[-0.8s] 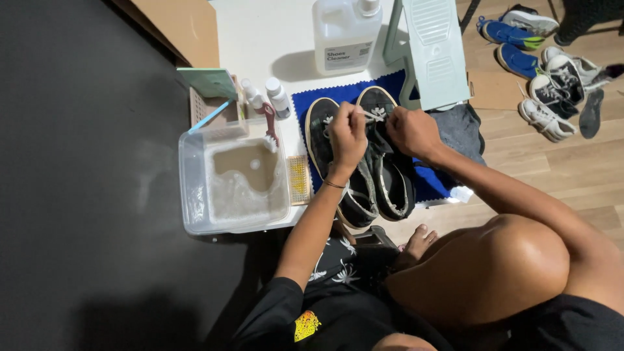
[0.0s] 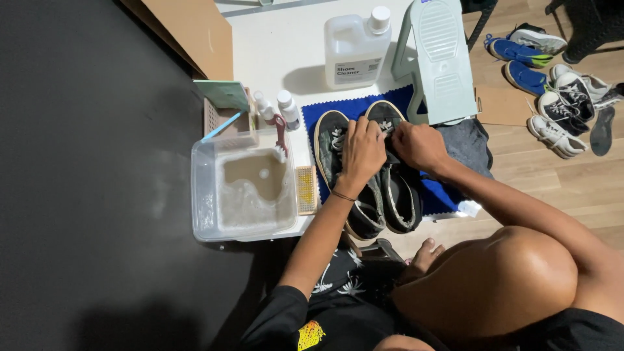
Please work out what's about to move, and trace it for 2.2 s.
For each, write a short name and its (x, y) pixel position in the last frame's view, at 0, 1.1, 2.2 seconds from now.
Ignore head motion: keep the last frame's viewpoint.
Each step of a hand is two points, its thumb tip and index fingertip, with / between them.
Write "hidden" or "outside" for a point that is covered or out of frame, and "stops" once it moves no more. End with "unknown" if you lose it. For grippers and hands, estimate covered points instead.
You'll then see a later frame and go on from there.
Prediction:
left hand: (382, 135)/(376, 138) (385, 127)/(377, 127) (372, 115)/(365, 112)

